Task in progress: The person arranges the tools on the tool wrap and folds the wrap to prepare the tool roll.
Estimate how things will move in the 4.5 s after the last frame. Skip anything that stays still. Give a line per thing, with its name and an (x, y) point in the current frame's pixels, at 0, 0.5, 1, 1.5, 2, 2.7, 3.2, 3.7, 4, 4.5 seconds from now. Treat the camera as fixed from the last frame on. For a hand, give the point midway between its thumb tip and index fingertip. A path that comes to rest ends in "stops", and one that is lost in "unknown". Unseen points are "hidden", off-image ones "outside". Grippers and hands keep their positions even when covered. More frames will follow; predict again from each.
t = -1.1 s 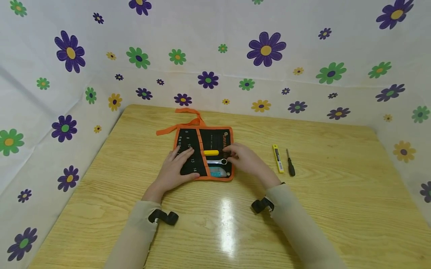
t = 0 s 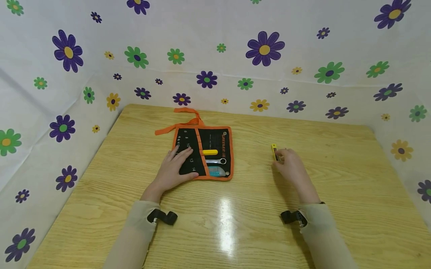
slim yellow blade case: (275, 153) (273, 154) (264, 156) (251, 145) (219, 145) (212, 145) stops
right hand: (274, 157) (273, 160) (269, 159) (256, 149) (228, 147) (220, 145) (214, 145) (212, 145) (224, 144) (224, 146)

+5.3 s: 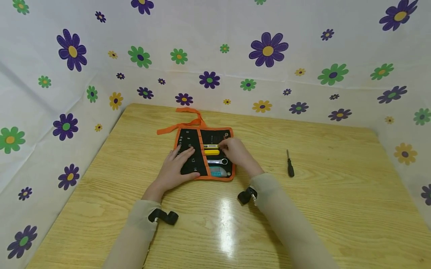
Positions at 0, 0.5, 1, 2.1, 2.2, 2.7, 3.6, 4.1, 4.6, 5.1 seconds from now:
black-handled screwdriver: (290, 166) (290, 166) (290, 166) hidden hidden (290, 166) (286, 161) (272, 153) (248, 145) (224, 141)
right hand: (221, 147) (217, 147) (224, 148) (259, 152) (263, 152) (281, 156) (284, 160) (273, 153) (247, 145) (226, 141)

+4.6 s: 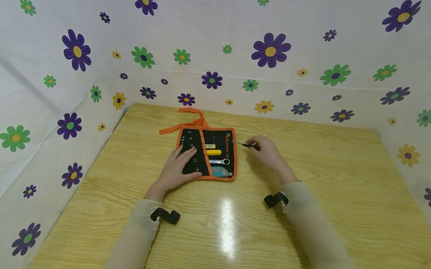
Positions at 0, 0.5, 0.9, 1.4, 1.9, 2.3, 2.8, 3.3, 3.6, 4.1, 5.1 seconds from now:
black-handled screwdriver: (250, 146) (226, 141) (217, 139) (214, 140) (209, 140) (213, 140) (212, 140) stops
right hand: (249, 145) (228, 142) (221, 139) (217, 139) (210, 140) (220, 140) (220, 140) (214, 140) (214, 140) (217, 151) (215, 172)

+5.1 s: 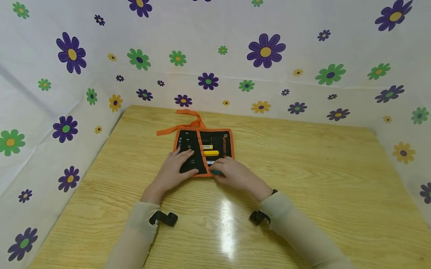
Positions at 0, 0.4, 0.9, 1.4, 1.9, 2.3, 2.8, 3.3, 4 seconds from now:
left hand: (198, 160) (198, 157) (199, 157) (198, 160) (198, 156) (198, 149) (200, 151) (197, 156) unknown
right hand: (213, 173) (214, 161) (216, 158) (216, 161) (218, 156) (218, 150) (214, 153) (217, 157) unknown

